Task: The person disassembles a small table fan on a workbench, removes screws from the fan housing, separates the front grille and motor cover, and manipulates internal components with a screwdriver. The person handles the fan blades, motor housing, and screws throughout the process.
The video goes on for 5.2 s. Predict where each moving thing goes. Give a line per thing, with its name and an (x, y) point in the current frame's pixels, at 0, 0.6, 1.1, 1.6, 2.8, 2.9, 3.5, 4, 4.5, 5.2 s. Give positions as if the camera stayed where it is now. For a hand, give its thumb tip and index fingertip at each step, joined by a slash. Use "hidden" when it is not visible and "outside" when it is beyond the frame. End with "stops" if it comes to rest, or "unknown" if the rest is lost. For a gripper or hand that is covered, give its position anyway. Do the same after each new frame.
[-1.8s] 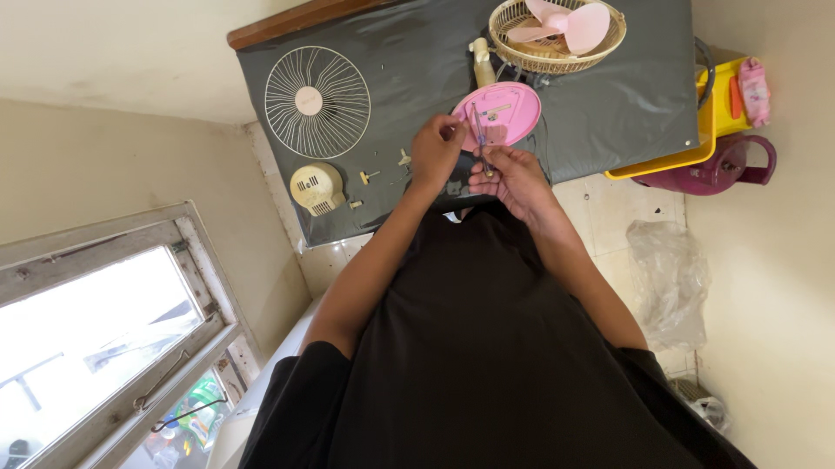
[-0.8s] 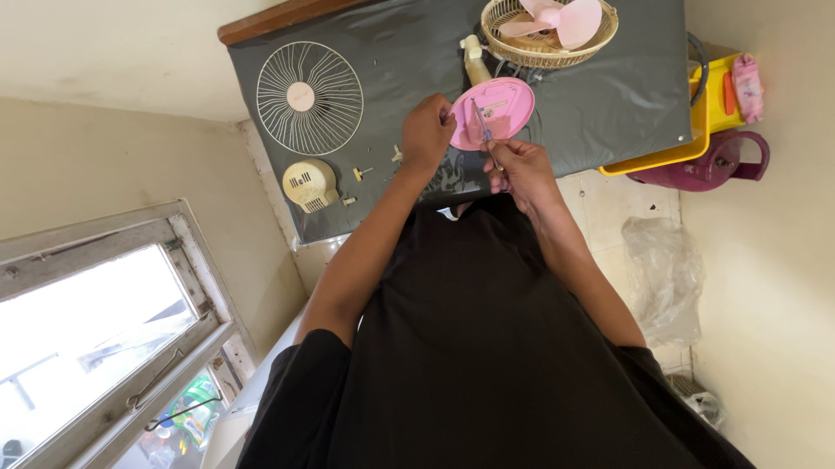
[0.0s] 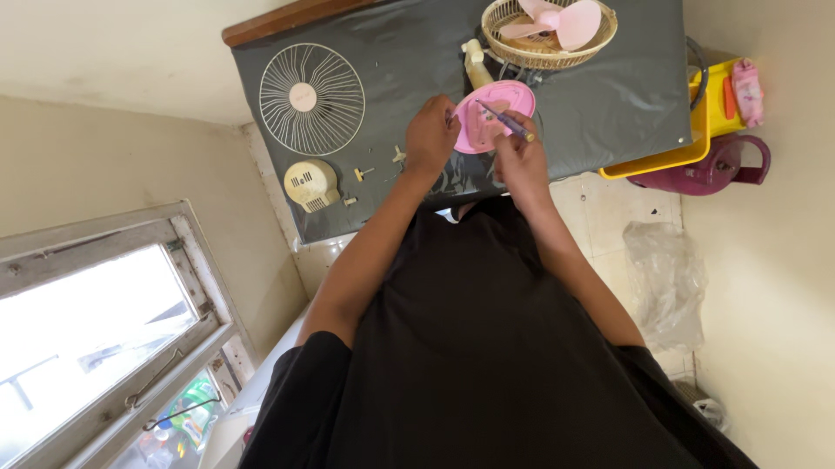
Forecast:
purple-handled screwdriver: (506, 122) (499, 130) (496, 128) (490, 126) (493, 126) (495, 127) (494, 128) stops
right hand: (497, 134)/(504, 114) (496, 134)/(504, 132) (496, 131)/(509, 128) (499, 135)/(511, 121) (499, 138)/(510, 122) (501, 142)/(511, 120) (496, 137)/(509, 129) (500, 134)/(506, 140) (503, 141)/(506, 129) (494, 146)/(499, 147)

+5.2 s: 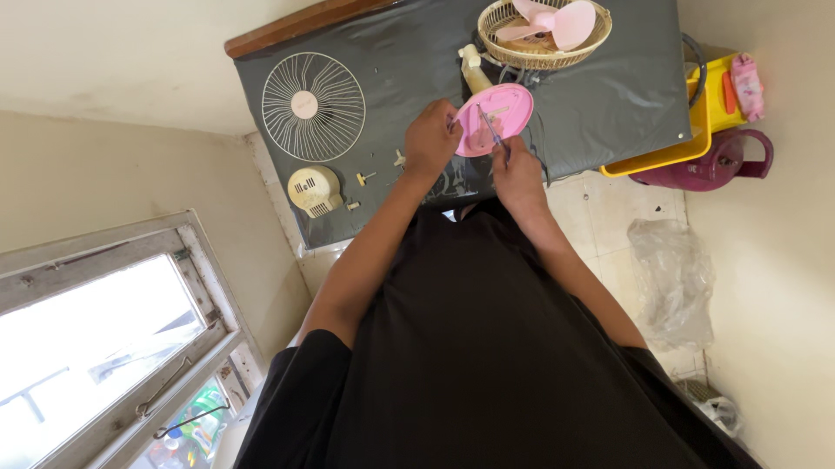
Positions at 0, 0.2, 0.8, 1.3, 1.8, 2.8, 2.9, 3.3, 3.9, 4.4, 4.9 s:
left hand: (459, 122)/(451, 117) (460, 123)/(452, 117) (457, 125)/(451, 118) (456, 124)/(450, 118) (456, 121)/(449, 115) (467, 113)/(461, 91) (467, 111)/(466, 89) (468, 110)/(465, 91) stops
right hand: (499, 148)/(504, 150) (492, 153)/(502, 149) (501, 149)/(512, 137) (500, 155)/(502, 149) (495, 166)/(500, 155) (505, 148)/(503, 142) (503, 150)/(501, 144) (496, 149)/(495, 144) (496, 149)/(494, 144) (487, 152)/(495, 142) (494, 152)/(496, 138)

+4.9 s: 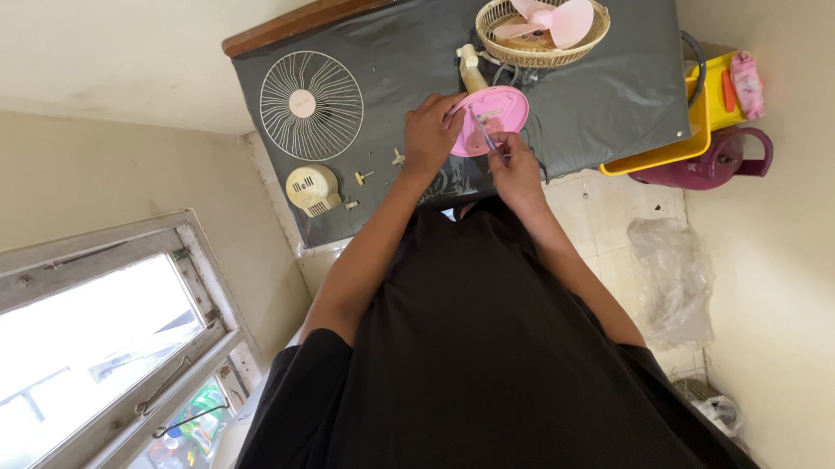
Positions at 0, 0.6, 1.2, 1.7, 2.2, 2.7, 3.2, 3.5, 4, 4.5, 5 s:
purple-handled screwdriver: (489, 139) (508, 126) (488, 117) (483, 126) (483, 128) (483, 129) (481, 130) (484, 133) (478, 129) (404, 69) (383, 41)
small metal screw: hidden hidden hidden hidden hidden hidden hidden hidden (458, 117) (405, 97) hidden
left hand: (465, 112)/(463, 98) (467, 112)/(466, 98) (469, 116)/(472, 101) (468, 118)/(474, 102) (469, 122)/(475, 105) (469, 125)/(475, 106) (468, 125)/(475, 107) (468, 127)/(473, 106) (451, 125)/(447, 117) (390, 105)/(383, 102) (390, 106)/(374, 71)
right hand: (493, 153)/(494, 138) (488, 128)/(488, 122) (476, 115)/(481, 111) (476, 124)/(487, 111) (474, 126)/(489, 113) (477, 126)/(489, 117) (475, 127)/(488, 116) (478, 130)/(488, 117) (461, 125)/(464, 115) (397, 91)/(401, 88) (386, 55)/(389, 52)

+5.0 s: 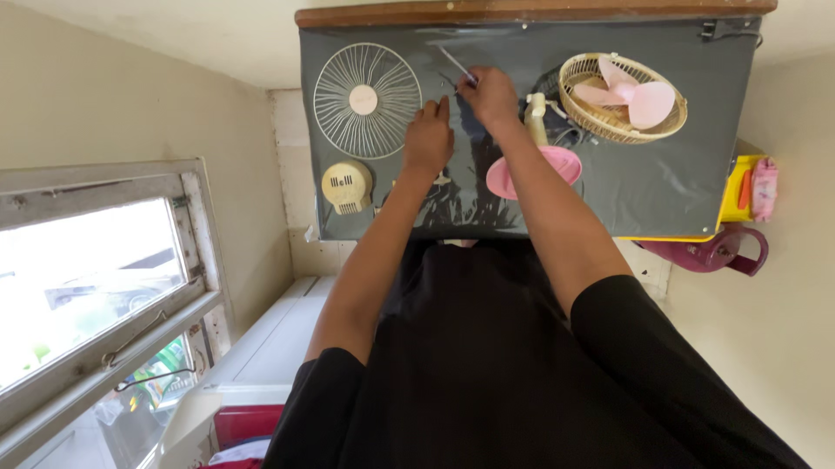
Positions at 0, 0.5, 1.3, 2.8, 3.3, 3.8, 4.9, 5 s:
pink fan base with cream stem: (535, 171) (535, 171) (535, 171) (553, 191) (558, 192) (567, 194) (571, 204) (573, 205)
purple-handled screwdriver: (463, 72) (448, 71) (480, 65) (589, 256) (589, 263) (573, 262) (557, 253) (556, 251)
left hand: (448, 134)/(443, 97) (451, 134)/(447, 92) (450, 141)/(445, 109) (539, 217)/(524, 209) (539, 221)/(534, 219) (540, 223)/(536, 219) (542, 230)/(537, 225) (544, 230)/(535, 224)
right hand: (462, 87)/(464, 84) (452, 82)/(457, 79) (480, 76)/(479, 72) (591, 270)/(590, 254) (595, 279)/(592, 264) (583, 277)/(579, 260) (571, 263)/(559, 264) (573, 262)/(557, 271)

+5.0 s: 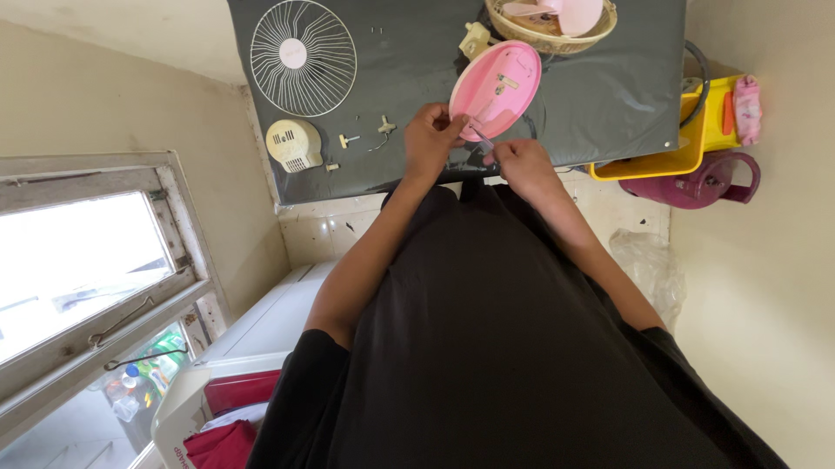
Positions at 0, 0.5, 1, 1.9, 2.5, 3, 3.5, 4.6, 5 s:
pink fan base with cream stem: (496, 90) (497, 91) (495, 88) (486, 87) (484, 86) (480, 92) (479, 87) stops
left hand: (465, 115)/(458, 113) (466, 114)/(459, 114) (464, 111)/(458, 110) (456, 108)/(450, 107) (453, 107)/(447, 107) stops
right hand: (501, 145)/(491, 161) (499, 146)/(495, 169) (500, 142)/(506, 155) (486, 151)/(501, 151) (482, 154)/(492, 141) (480, 144)/(484, 142) (483, 138)/(489, 135) (482, 137)/(490, 129) (488, 127)/(498, 118)

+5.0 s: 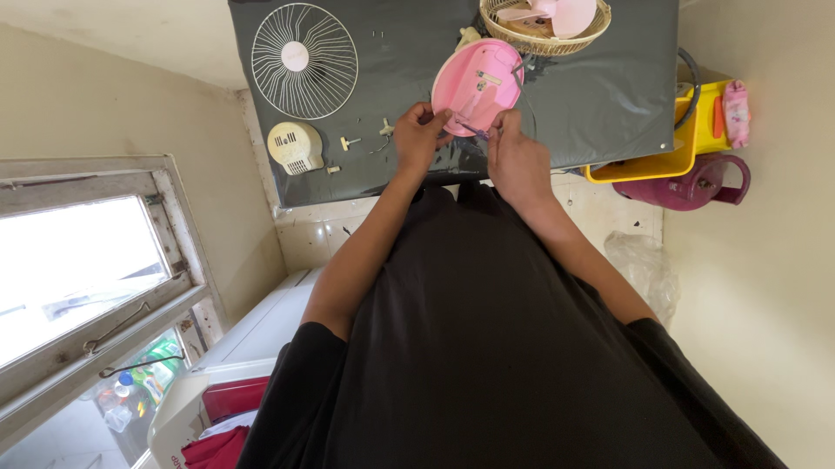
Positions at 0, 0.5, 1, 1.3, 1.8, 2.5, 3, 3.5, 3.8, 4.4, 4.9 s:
pink fan base with cream stem: (479, 86) (483, 82) (482, 81) (482, 81) (482, 81) (481, 80) (484, 79) (485, 79) (486, 80) (477, 93) (471, 111)
purple-handled screwdriver: (478, 132) (485, 128) (484, 127) (481, 126) (495, 123) hidden hidden hidden hidden hidden hidden
left hand: (448, 111)/(446, 114) (453, 106)/(451, 107) (452, 105)/(449, 106) (451, 105)/(448, 105) (450, 105)/(448, 105) (450, 103)/(447, 103) (454, 105)/(450, 106) (455, 107)/(451, 107) (455, 107)/(451, 107) (446, 115)/(442, 110) (440, 127)/(434, 119)
right hand: (490, 130)/(500, 120) (489, 135)/(494, 123) (495, 139)/(488, 122) (494, 134)/(490, 123) (512, 129)/(508, 117) (487, 116)/(484, 111) (460, 120)/(471, 120) (464, 121)/(473, 116) (464, 119)/(475, 124) (462, 126)/(471, 123) (465, 131)/(472, 123)

